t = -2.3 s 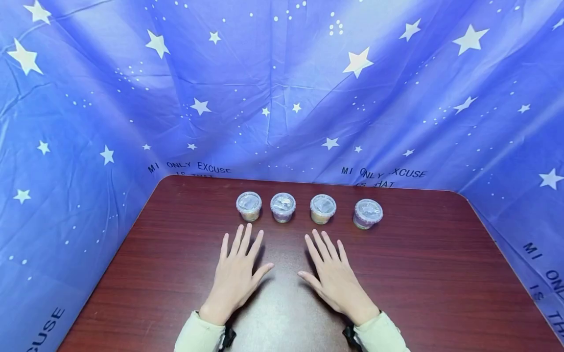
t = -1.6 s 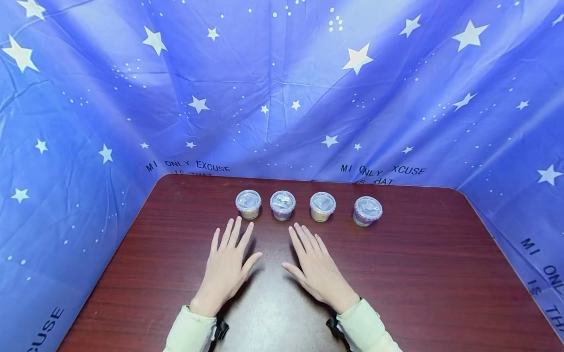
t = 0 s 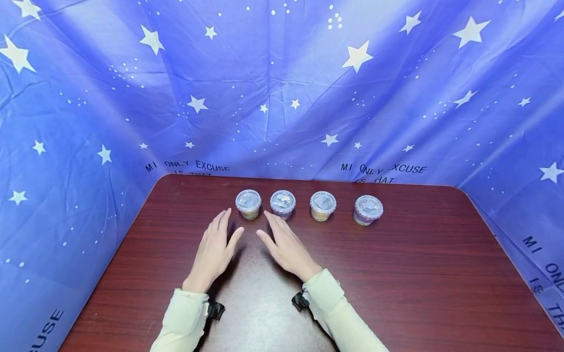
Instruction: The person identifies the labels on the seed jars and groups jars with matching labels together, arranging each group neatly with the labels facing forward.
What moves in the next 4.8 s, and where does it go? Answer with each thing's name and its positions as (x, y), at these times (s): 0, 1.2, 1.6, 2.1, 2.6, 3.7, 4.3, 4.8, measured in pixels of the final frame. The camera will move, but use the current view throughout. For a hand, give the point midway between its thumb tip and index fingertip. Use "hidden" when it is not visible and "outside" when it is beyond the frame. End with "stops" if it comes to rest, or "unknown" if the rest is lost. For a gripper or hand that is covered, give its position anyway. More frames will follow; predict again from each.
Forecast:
left hand: (238, 219) (237, 203) (238, 201) (241, 201) (241, 202) (241, 203) (244, 205) (251, 208)
right hand: (265, 222) (262, 210) (260, 207) (258, 206) (257, 206) (257, 205) (262, 207) (270, 209)

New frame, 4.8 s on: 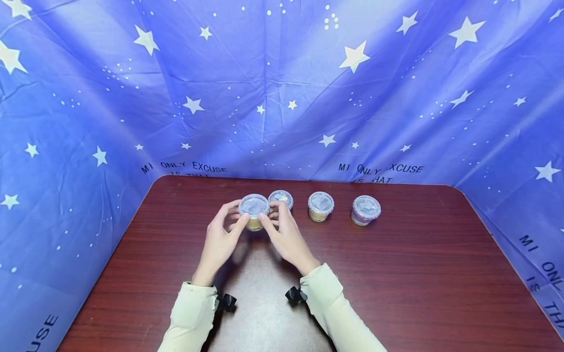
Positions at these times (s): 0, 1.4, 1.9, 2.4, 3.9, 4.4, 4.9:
seed jar with yellow label: (254, 211) (278, 224) (283, 226) (288, 231) stops
left hand: (249, 209) (273, 218) (278, 220) stops
right hand: (267, 210) (292, 222) (296, 224) stops

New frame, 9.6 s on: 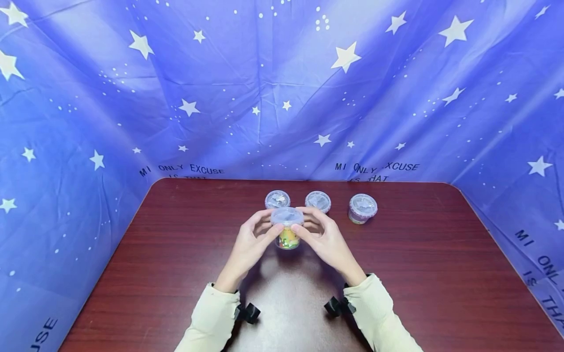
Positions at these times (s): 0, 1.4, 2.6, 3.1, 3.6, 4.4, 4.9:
seed jar with yellow label: (287, 228) (287, 227) (286, 229) (282, 230) (283, 230) (277, 233) (276, 237)
left hand: (284, 220) (284, 219) (284, 219) (279, 218) (278, 219) (274, 223) (273, 228)
right hand: (297, 220) (298, 219) (297, 220) (297, 220) (296, 219) (289, 226) (286, 231)

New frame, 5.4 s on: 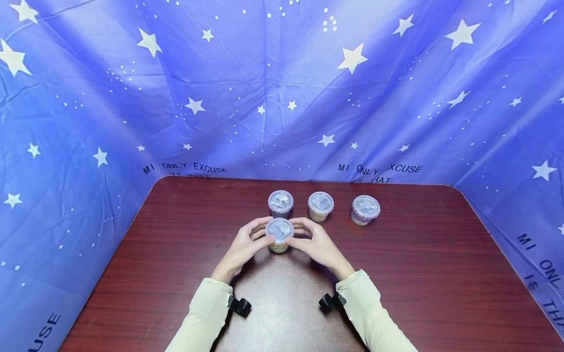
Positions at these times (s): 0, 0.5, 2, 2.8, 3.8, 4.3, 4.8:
left hand: (278, 229) (277, 230) (271, 208) (273, 203) (273, 197) (274, 195) (276, 201)
right hand: (290, 233) (289, 233) (294, 209) (293, 204) (292, 198) (294, 197) (296, 201)

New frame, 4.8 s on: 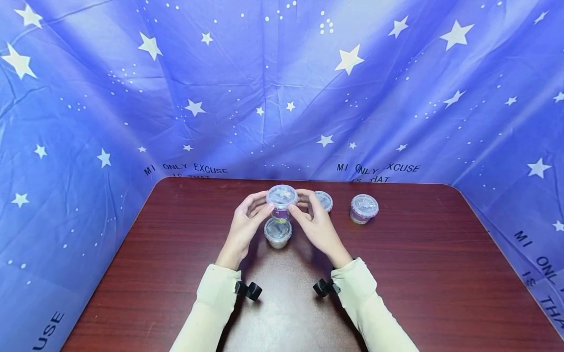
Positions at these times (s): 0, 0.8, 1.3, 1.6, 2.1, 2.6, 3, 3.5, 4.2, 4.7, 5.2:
seed jar with purple label: (282, 203) (284, 218) (285, 220) (286, 222) (286, 221) (287, 221) stops
left hand: (275, 200) (278, 209) (281, 211) (282, 213) (282, 211) (283, 212) stops
right hand: (295, 200) (298, 208) (297, 210) (296, 212) (300, 211) (301, 211) (301, 211) (303, 210) stops

